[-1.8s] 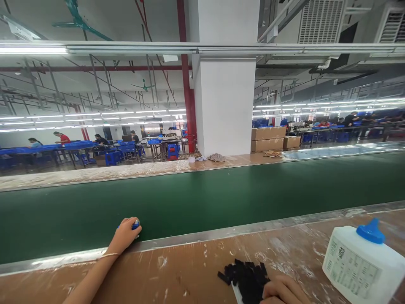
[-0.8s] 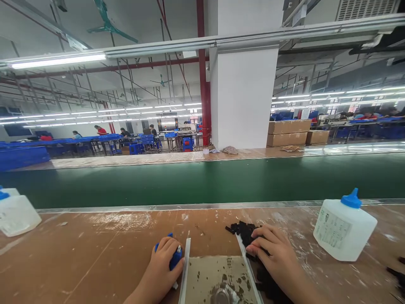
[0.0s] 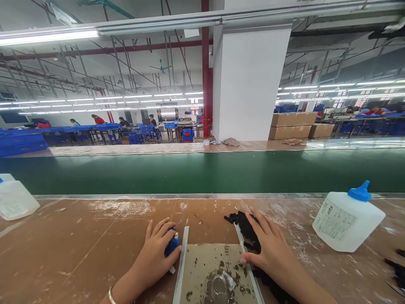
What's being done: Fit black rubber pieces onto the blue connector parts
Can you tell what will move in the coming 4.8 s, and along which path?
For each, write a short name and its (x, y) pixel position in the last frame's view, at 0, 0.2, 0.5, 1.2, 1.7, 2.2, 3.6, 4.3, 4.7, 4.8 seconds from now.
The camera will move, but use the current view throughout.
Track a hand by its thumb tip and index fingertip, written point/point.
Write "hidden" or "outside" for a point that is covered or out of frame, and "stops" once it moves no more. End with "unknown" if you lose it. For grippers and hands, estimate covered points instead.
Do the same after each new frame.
left hand: (176, 245)/(178, 238) (176, 245)/(178, 239) (175, 244)/(178, 240) (190, 258)/(194, 256) (193, 259)/(201, 243) (197, 261)/(203, 248) (197, 263)/(203, 251) stops
right hand: (244, 241)/(243, 230) (245, 235)/(245, 232) (247, 238)/(246, 234) (246, 247)/(238, 251) (252, 259)/(235, 258) (244, 257)/(234, 259) (239, 257)/(233, 262) (242, 263)/(236, 268) (243, 265)/(235, 266) (239, 267)/(230, 264)

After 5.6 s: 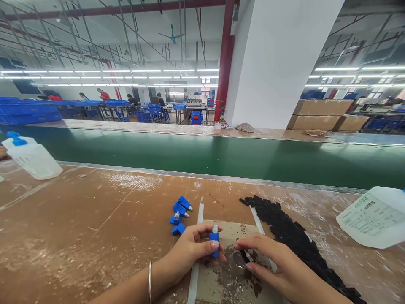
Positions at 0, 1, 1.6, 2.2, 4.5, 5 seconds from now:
blue connector: (215, 242) (219, 246) (238, 276) (224, 269) (146, 214) (146, 214)
blue connector: (178, 229) (178, 229) (178, 229) (178, 229) hidden (205, 232)
black rubber piece: (244, 256) (246, 251) (246, 269) (232, 266) hidden hidden
left hand: (221, 243)/(222, 231) (223, 249)/(224, 234) (235, 280)/(235, 242) (224, 268)/(224, 245) (206, 253)/(211, 241) (201, 239)/(217, 232)
right hand: (248, 262)/(234, 246) (249, 257)/(239, 240) (252, 278)/(236, 242) (239, 289)/(223, 265) unknown

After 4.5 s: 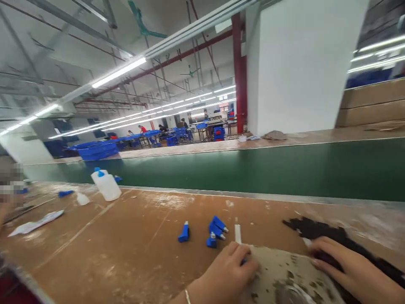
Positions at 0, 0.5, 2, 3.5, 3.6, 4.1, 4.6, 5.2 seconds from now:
blue connector: hidden (247, 257) (250, 262) outside outside outside (253, 258) (202, 209)
black rubber piece: hidden (331, 261) (303, 296) outside outside outside (256, 258) hidden
left hand: (251, 283)/(256, 269) (244, 265)/(261, 259) (245, 265)/(256, 263) outside/(278, 284) outside/(276, 282) (274, 299)/(267, 276) (250, 251)/(246, 236) (205, 205)/(199, 202)

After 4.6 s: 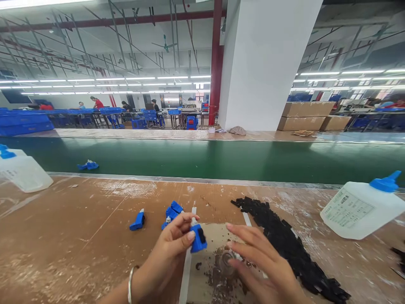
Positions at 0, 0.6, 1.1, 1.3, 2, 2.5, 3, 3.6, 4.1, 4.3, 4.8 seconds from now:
blue connector: (197, 236) (159, 196) (153, 202) (152, 202) (148, 205) stops
black rubber piece: hidden hidden hidden hidden hidden (253, 225) (250, 242) stops
left hand: (197, 231)/(197, 218) (162, 192)/(157, 190) (154, 201)/(156, 198) (165, 199)/(167, 199) (177, 216)/(172, 224) (177, 219)/(175, 227) (178, 220)/(177, 225) stops
right hand: (239, 255)/(230, 248) (249, 225)/(246, 236) (258, 217)/(252, 221) (257, 212)/(253, 215) (258, 221)/(252, 221) (248, 225)/(244, 226) (244, 242)/(236, 238) (238, 240)/(233, 238) (242, 241)/(235, 244) stops

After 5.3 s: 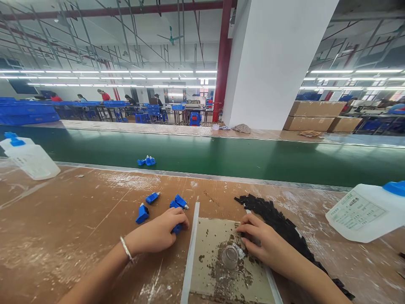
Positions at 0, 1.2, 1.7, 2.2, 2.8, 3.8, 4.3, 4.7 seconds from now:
blue connector: (177, 227) (192, 229) (188, 228) (193, 228) (222, 272) (183, 229) (156, 204) (144, 193)
bunch of blue connectors: (147, 161) (147, 161) (147, 161) (147, 161) (147, 161) (147, 161) (147, 161) (204, 155)
black rubber piece: (249, 237) (249, 235) (238, 251) (235, 252) (230, 267) hidden hidden hidden
left hand: (168, 235)/(187, 232) (188, 235)/(200, 227) (188, 238)/(198, 224) (195, 238)/(201, 226) (225, 296)/(226, 234) (179, 238)/(191, 226) (145, 186)/(148, 188) (204, 167)/(199, 158)
right hand: (245, 236)/(236, 236) (248, 240)/(240, 237) (240, 256)/(229, 244) (238, 255)/(228, 247) (240, 278)/(234, 258) unknown

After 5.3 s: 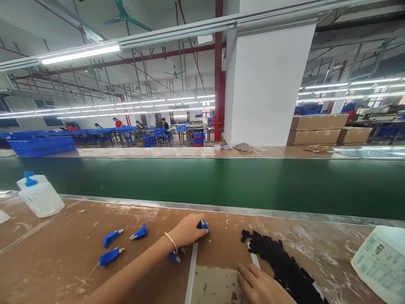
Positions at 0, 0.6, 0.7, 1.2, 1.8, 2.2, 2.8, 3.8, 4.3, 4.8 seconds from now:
bunch of blue connectors: (202, 225) (193, 288) (194, 287) (181, 283) stops
blue connector: hidden hidden hidden outside outside outside outside (153, 232) (122, 237) (122, 237)
blue connector: (174, 256) (174, 256) (174, 256) (174, 256) (174, 256) (174, 256) (174, 256) (174, 256) (174, 256) (168, 266)
black rubber piece: hidden (254, 282) (253, 280) outside outside outside outside hidden hidden hidden
left hand: (206, 231)/(204, 228) (195, 283)/(198, 281) (195, 285)/(198, 285) outside outside outside outside (161, 227)/(161, 230) (155, 247)/(168, 240) (166, 269)/(174, 261)
right hand: (248, 284)/(236, 281) (258, 288)/(246, 287) (256, 288)/(245, 287) outside outside outside outside (255, 254)/(246, 253) (249, 255)/(243, 255) (250, 288)/(239, 274)

